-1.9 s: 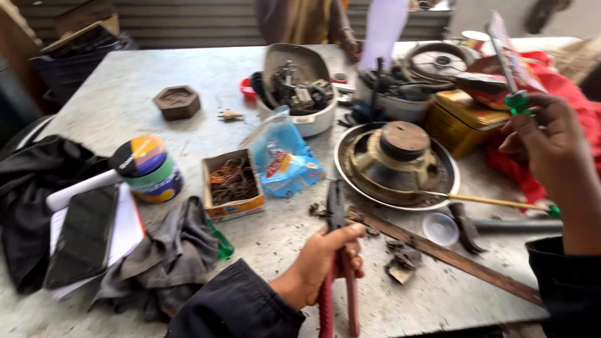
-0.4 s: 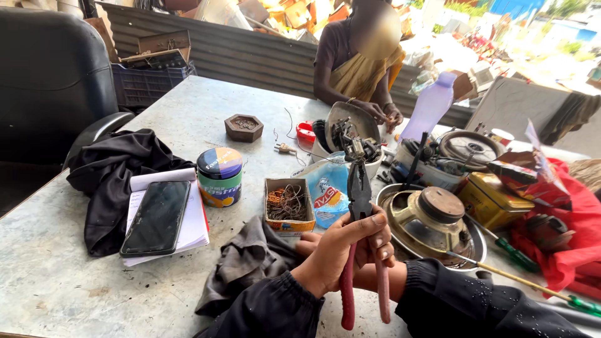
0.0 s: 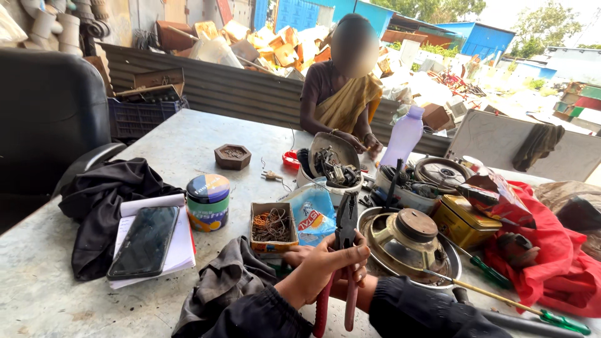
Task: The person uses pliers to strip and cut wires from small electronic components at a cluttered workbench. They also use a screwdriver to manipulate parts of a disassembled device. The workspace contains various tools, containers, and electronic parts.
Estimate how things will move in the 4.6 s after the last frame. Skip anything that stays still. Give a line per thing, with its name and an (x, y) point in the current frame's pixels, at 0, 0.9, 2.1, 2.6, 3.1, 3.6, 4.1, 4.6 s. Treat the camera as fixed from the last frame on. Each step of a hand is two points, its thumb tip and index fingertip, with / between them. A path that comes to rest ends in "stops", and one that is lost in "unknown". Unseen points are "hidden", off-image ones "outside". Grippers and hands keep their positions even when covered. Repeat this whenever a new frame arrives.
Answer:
red-handled pliers: (344, 249) (327, 235) (337, 244) (334, 248) (334, 246) (333, 248) (331, 246) (347, 254)
short green-handled screwdriver: hidden (390, 230) (407, 243) (406, 246) (405, 244) (408, 239) (407, 238) (421, 233)
small metal piece with wire: (340, 183) (347, 195) (365, 214) (364, 222) (363, 220) (360, 222) (359, 221) (378, 236)
left hand: (361, 247)/(364, 241) (357, 240)/(341, 241) (362, 258)/(344, 251) (352, 262)/(338, 253) (349, 259)/(336, 252) (348, 262)/(333, 244) (347, 256)/(328, 232) (355, 265)/(342, 251)
right hand: (342, 268)/(335, 254) (404, 243)/(390, 236) (419, 259)/(403, 235) (408, 259)/(394, 240) (407, 256)/(401, 231) (413, 251)/(408, 233) stops

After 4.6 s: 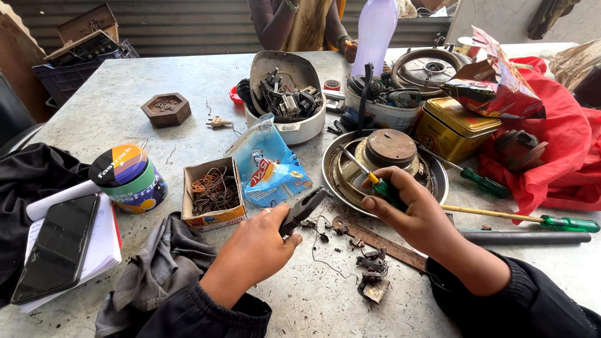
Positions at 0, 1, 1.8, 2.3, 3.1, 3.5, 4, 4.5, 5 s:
red-handled pliers: (288, 223) (304, 235) (303, 237) (304, 236) (303, 233) (297, 214) (263, 200) (266, 229) (171, 190)
short green-handled screwdriver: (375, 180) (362, 212) (356, 220) (360, 211) (360, 207) (334, 238) (388, 213) (352, 97) (318, 119)
small metal piece with wire: (326, 191) (339, 207) (340, 207) (340, 207) (338, 202) (323, 184) (302, 170) (327, 188) (209, 152)
left hand: (299, 236)/(284, 220) (315, 246)/(300, 227) (316, 248)/(300, 230) (317, 246)/(300, 229) (317, 243)/(298, 228) (308, 230)/(291, 208) (274, 209)/(260, 193) (282, 247)/(284, 215) (217, 181)/(219, 178)
right hand: (365, 202)/(365, 184) (349, 219)/(354, 209) (351, 227)/(355, 212) (349, 221)/(354, 216) (349, 218)/(355, 204) (328, 257)/(324, 233) (368, 221)/(363, 212) (320, 121)/(319, 117) (287, 119)/(292, 118)

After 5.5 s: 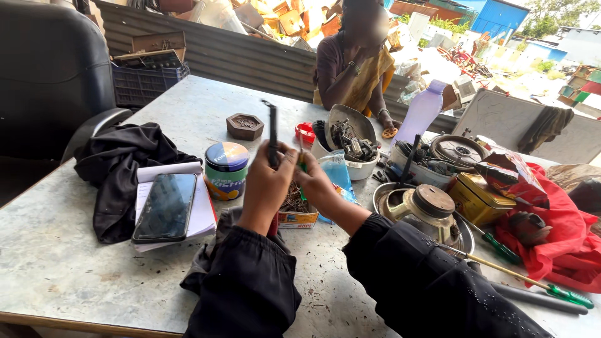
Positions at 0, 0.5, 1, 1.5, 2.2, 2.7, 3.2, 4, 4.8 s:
red-handled pliers: (273, 158) (319, 179) (369, 227) (370, 217) (350, 241) (348, 240) (383, 213) stops
short green-handled screwdriver: (302, 158) (374, 251) (364, 271) stops
small metal piece with wire: (268, 103) (348, 142) (395, 221) (386, 217) outside hidden hidden hidden hidden
left hand: (293, 151)/(287, 151) (336, 189)/(329, 184) (363, 249)/(355, 236) (357, 240)/(355, 219) (334, 262)/(324, 242) (333, 251)/(328, 232) (365, 216)/(363, 206) (370, 223)/(367, 218) (374, 221)/(375, 210)
right hand: (293, 166)/(290, 155) (356, 237)/(353, 233) (397, 214)/(389, 210) (389, 224)/(385, 212) outside outside outside (401, 250)/(399, 236) (407, 252)/(406, 246)

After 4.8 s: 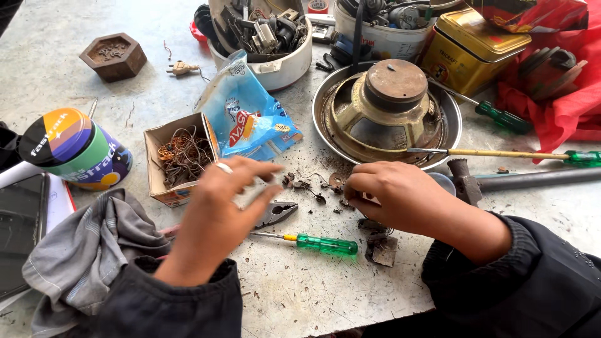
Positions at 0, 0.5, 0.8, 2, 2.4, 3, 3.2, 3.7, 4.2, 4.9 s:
small dark electronic component: hidden hidden (345, 207) (327, 211) (414, 98) (413, 94) (418, 94) (415, 101) (423, 80) hidden
left hand: (277, 190)/(275, 170) (318, 266)/(324, 239) (324, 245)/(324, 219) (319, 221)/(317, 201) (303, 203)/(303, 176) (301, 204)/(302, 178) (300, 204)/(301, 178) (301, 206)/(303, 181) (299, 206)/(302, 183) (260, 187)/(260, 163)
right hand: (352, 206)/(351, 195) (374, 221)/(365, 206) (350, 205)/(346, 194) (335, 217)/(324, 197) (415, 103)/(415, 87) (419, 103)/(416, 86) (421, 105)/(417, 83) (420, 106)/(412, 88) (419, 92)/(432, 80) outside

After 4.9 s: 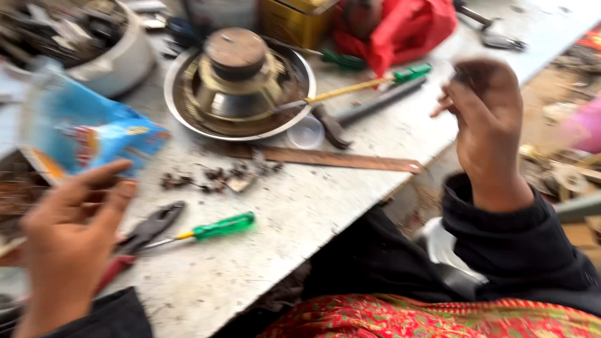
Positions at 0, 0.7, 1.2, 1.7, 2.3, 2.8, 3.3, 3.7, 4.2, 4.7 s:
left hand: (132, 189)/(125, 166) (123, 184)/(113, 162) (124, 184)/(114, 163) (134, 184)/(124, 164) (131, 186)/(121, 166) (134, 187)/(126, 168) (143, 188)/(137, 167) (145, 188)/(140, 170) (148, 187)/(142, 167) (140, 195)/(135, 176)
right hand: (456, 90)/(461, 73) (391, 207)/(388, 195) (400, 206)/(394, 203) (395, 212)/(394, 205) (408, 209)/(402, 202) (402, 206)/(398, 195) (404, 205)/(399, 194) (402, 207)/(395, 197) (410, 206)/(399, 198) (434, 215)/(425, 203)

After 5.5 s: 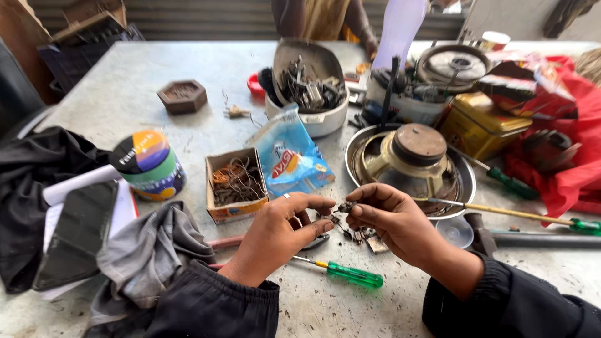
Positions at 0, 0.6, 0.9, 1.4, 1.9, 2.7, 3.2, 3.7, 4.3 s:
red-handled pliers: (233, 252) (233, 252) (233, 252) (283, 247) (284, 249) (294, 246) (247, 251) stops
small dark electronic component: (345, 207) (346, 217) (359, 214) (362, 212) (358, 215) (353, 212) (347, 221) (345, 220) (347, 226)
left hand: (331, 228)/(330, 207) (338, 223)/(337, 211) (317, 257)/(311, 224) (287, 269)/(276, 229) (289, 275)/(274, 238) (297, 251)/(286, 233) (345, 235)/(341, 222) (340, 229)/(336, 226) (338, 236)/(333, 235)
right hand: (361, 207)/(351, 198) (352, 236)/(340, 201) (360, 225)/(350, 205) (362, 224)/(352, 206) (369, 208)/(354, 202) (365, 207)/(350, 208) (362, 217)/(351, 213) (355, 229)/(351, 221) (355, 239)/(360, 225)

